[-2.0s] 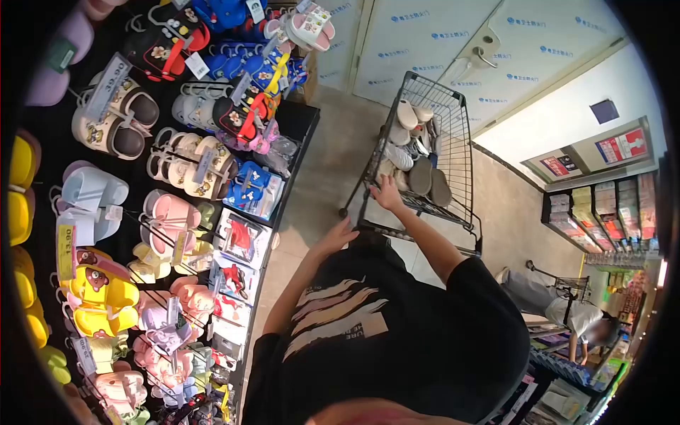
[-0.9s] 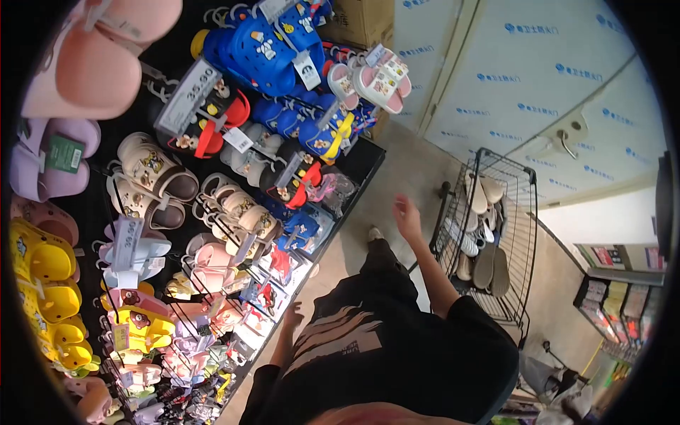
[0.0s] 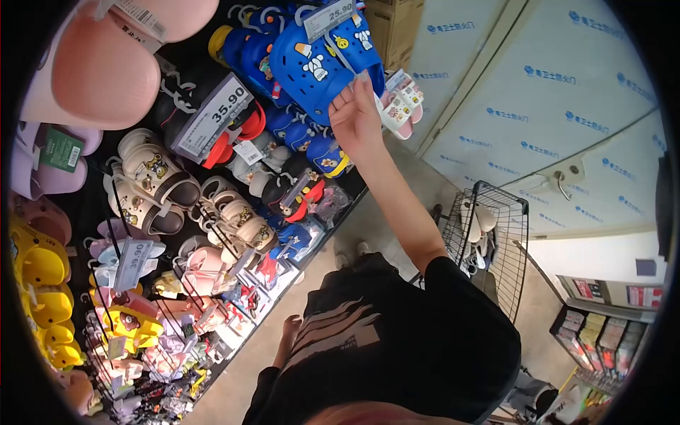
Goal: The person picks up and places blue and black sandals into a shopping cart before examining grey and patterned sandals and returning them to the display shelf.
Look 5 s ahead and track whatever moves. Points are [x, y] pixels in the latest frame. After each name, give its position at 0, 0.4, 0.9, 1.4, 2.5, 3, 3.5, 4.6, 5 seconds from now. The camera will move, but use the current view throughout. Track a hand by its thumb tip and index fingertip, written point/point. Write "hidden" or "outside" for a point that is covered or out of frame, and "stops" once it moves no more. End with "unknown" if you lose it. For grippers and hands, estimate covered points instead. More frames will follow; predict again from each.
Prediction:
pair of blue clogs with white charms: [324, 62] [381, 110] [496, 213] [494, 214] [492, 200] stops
pair of small blue sandals with red trim: hidden [329, 11] [329, 11] [329, 11] [329, 11] [335, 4] [410, 56] [511, 226] [504, 227]
left hand: [302, 320]/[300, 314] [304, 301]/[305, 295] [317, 270]/[318, 266] [355, 234]/[355, 228] [337, 272]/[334, 267] [339, 297]/[335, 293] [326, 274]/[326, 270] [340, 243]/[341, 241] [343, 258]/[343, 252]
right hand: [364, 78]/[354, 68] [415, 135]/[399, 127] [511, 224]/[501, 210] [497, 214]/[493, 212] [394, 40]/[390, 30] outside [441, 26]/[437, 37] [505, 224]/[507, 230] [464, 234]/[462, 236]

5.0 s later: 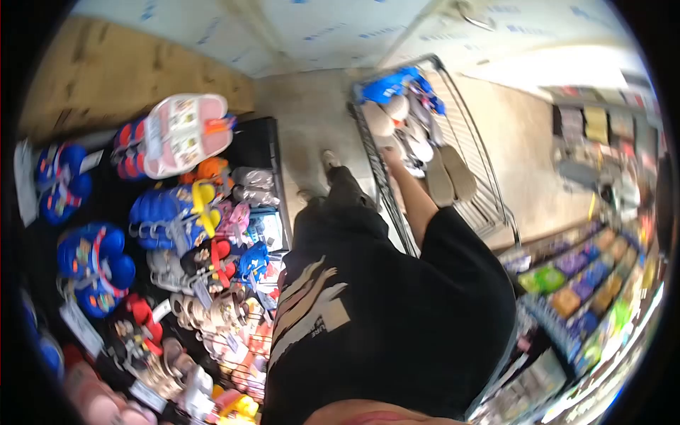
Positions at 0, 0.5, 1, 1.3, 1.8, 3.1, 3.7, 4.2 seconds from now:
black wire shopping cart: [433, 154] [433, 154] [433, 154] [433, 154] [433, 154] [433, 154] [433, 154] [429, 267]
pair of black and red sandals: [136, 331] [136, 331] [136, 331] [137, 339] [163, 341] [430, 221] [415, 172] [393, 204]
left hand: [286, 267]/[283, 260] [299, 296]/[291, 286] [325, 312]/[321, 310] [326, 317]/[325, 317] [317, 316]/[315, 313] [296, 300]/[295, 295] [306, 308]/[305, 305] [332, 335]/[330, 332]
right hand: [380, 146]/[381, 146] [280, 108]/[279, 93] [164, 337]/[154, 338] [148, 368]/[134, 367] [152, 377]/[152, 368] [463, 223]/[463, 218] [436, 187]/[435, 185] [433, 262]/[437, 252]

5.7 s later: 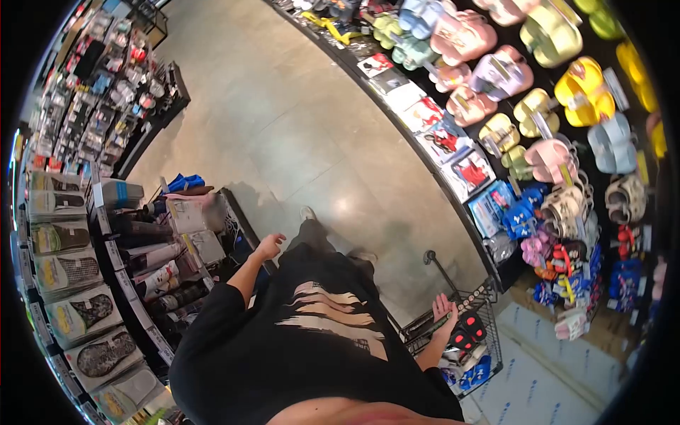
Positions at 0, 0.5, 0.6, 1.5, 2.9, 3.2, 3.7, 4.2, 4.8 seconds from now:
black wire shopping cart: [459, 340] [426, 293] [421, 284] [399, 131] [305, 49] [289, 23] outside outside outside
left hand: [277, 250]/[284, 240] [238, 233]/[242, 225] [235, 226]/[238, 217] [241, 95]/[241, 93] [201, 89]/[202, 90] [201, 55]/[202, 55] [203, 36]/[205, 36] [192, 34]/[193, 33] [180, 33]/[181, 33]
right hand: [456, 303]/[448, 301] [440, 263]/[444, 272] [434, 254]/[438, 262] [394, 155]/[386, 163] [339, 47]/[340, 57] [326, 38]/[319, 42] [299, 18]/[296, 21] [276, 9]/[273, 13] outside

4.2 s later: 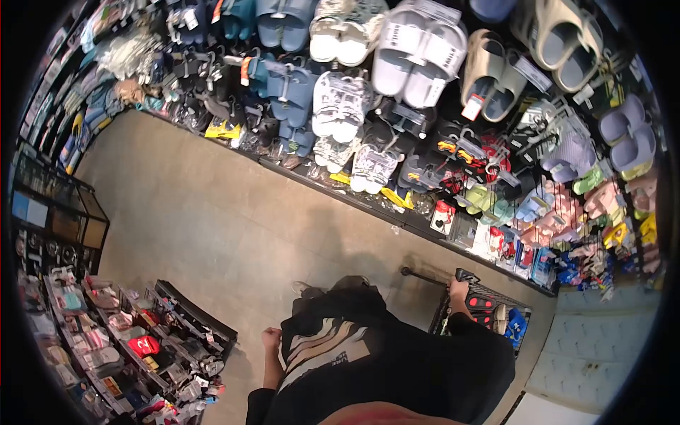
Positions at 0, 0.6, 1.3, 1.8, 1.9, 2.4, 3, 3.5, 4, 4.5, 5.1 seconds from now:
black wire shopping cart: [487, 312] [433, 285] [385, 258] [339, 229] [330, 232] [268, 220] [233, 189] [203, 151] [177, 148] [158, 148] [135, 128]
left hand: [279, 333]/[280, 332] [246, 337]/[249, 337] [190, 261]/[194, 260] [166, 239]/[170, 240] [162, 241]/[166, 241] [144, 239]/[144, 236] [139, 221]/[141, 218] [124, 176]/[128, 172] [120, 178]/[124, 175] [114, 186]/[114, 183] [112, 181]/[113, 180]
right hand: [455, 279]/[452, 285] [397, 255]/[392, 262] [345, 217]/[341, 225] [301, 206]/[300, 212] [298, 205]/[299, 209] [251, 189]/[263, 192] [228, 165]/[226, 172] [205, 136]/[206, 142] [183, 128]/[188, 133] [164, 136]/[163, 141] [137, 131]/[137, 136]

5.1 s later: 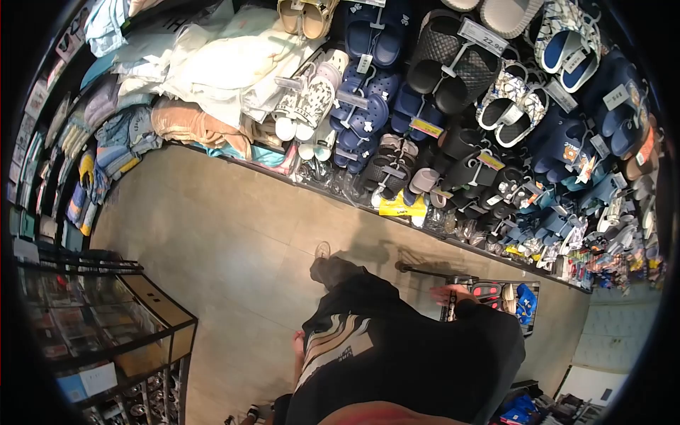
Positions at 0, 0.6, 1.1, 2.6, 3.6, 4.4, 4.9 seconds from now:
black wire shopping cart: [493, 302] [466, 278] [431, 295] [398, 311] [404, 313] stops
left hand: [303, 332]/[305, 331] [248, 271]/[250, 270] [232, 233]/[239, 228] [300, 281]/[329, 283] [298, 292]/[317, 294] [312, 284]/[323, 284] [300, 296]/[317, 290]
right hand: [442, 287]/[435, 291] [413, 272]/[403, 272] [392, 289]/[387, 300] [367, 314]/[369, 313] [354, 320]/[367, 321] stops

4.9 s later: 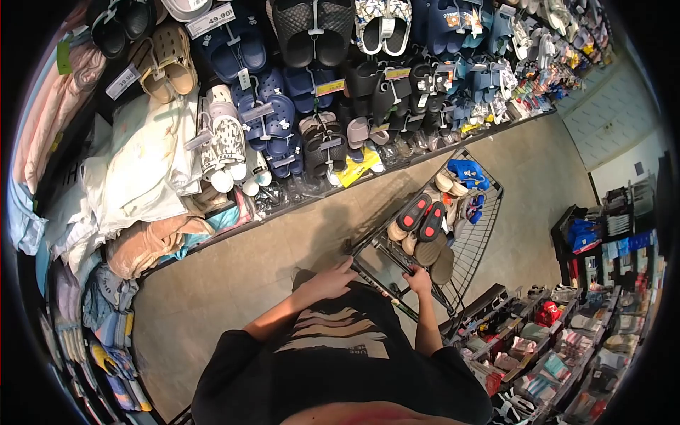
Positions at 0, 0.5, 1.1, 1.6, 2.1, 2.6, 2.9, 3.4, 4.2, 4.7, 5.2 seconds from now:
left hand: [349, 290]/[356, 274] [346, 290]/[357, 277] [339, 287]/[353, 280] [345, 282]/[345, 264] stops

